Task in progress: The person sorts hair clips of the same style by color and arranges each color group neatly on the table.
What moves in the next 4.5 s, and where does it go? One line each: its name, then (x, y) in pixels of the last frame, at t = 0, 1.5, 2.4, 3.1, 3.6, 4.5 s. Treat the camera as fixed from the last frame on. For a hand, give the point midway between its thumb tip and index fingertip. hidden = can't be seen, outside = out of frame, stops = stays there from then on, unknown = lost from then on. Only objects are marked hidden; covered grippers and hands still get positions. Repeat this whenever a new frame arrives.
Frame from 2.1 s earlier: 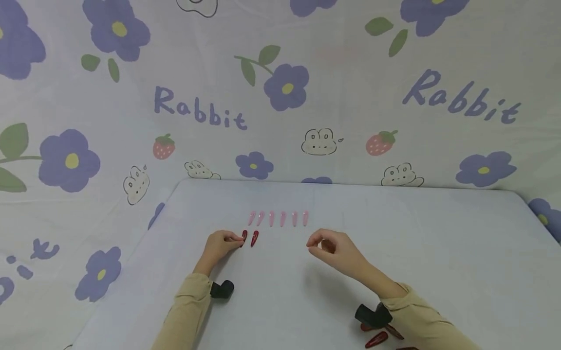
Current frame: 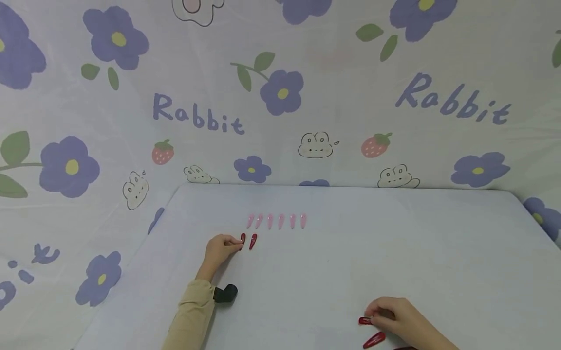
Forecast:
red hair clip: (367, 320) (373, 308) (328, 275) (288, 256) (274, 245) (264, 241)
right hand: (365, 303) (367, 289) (329, 262) (294, 245) (280, 236) (274, 234)

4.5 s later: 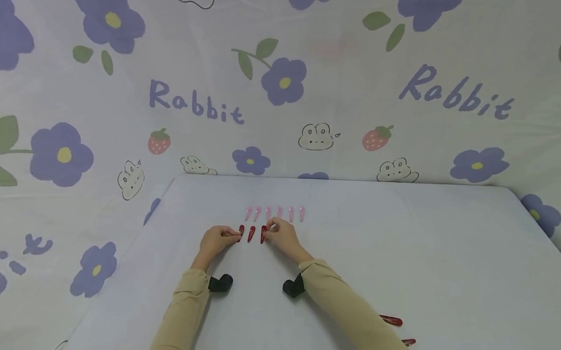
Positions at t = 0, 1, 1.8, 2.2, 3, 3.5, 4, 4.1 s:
right hand: (273, 227) (275, 227) (275, 222) (277, 227) (297, 221) (329, 233) (352, 258) (356, 262)

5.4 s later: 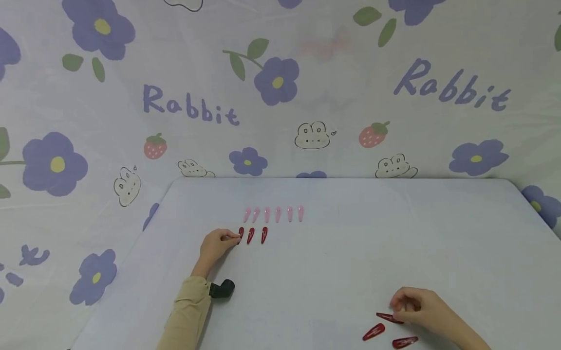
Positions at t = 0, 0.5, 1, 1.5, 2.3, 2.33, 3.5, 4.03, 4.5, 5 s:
red hair clip: (390, 318) (391, 318) (388, 316) (393, 310) (394, 301) (393, 301) (336, 259) (301, 243) (286, 231) (275, 233)
right hand: (386, 298) (397, 307) (391, 305) (387, 291) (385, 283) (385, 283) (335, 250) (305, 234) (292, 225) (282, 226)

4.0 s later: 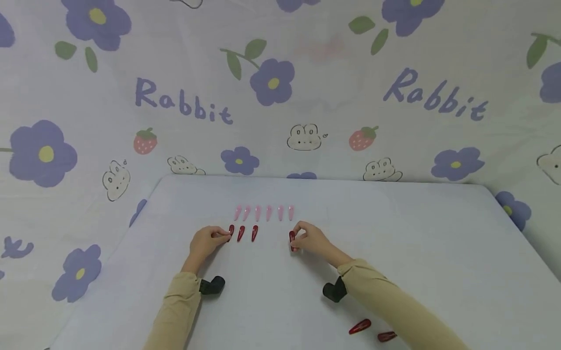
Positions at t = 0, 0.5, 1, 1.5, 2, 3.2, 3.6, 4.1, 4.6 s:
red hair clip: (292, 241) (277, 229) (266, 231) stops
right hand: (296, 233) (283, 224) (273, 225) (272, 226) (274, 227) (272, 228) (273, 228) (284, 232) (303, 231)

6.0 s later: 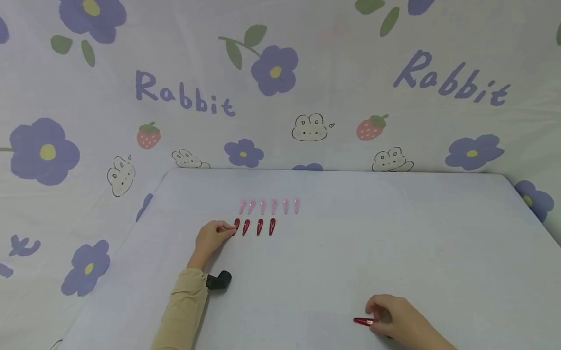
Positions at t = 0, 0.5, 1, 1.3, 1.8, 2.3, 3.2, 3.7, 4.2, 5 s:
red hair clip: (366, 321) (368, 324) (370, 314) (374, 312) (373, 303) (364, 293) (305, 246) (288, 229) stops
right hand: (365, 307) (368, 308) (370, 301) (371, 298) (368, 288) (361, 278) (309, 236) (295, 222) stops

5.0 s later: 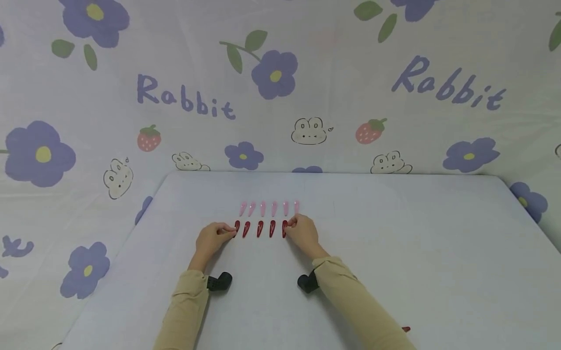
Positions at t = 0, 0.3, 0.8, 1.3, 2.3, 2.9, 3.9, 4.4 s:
right hand: (292, 223) (293, 222) (294, 221) (307, 227) (363, 257) (385, 283) (391, 317) (391, 316)

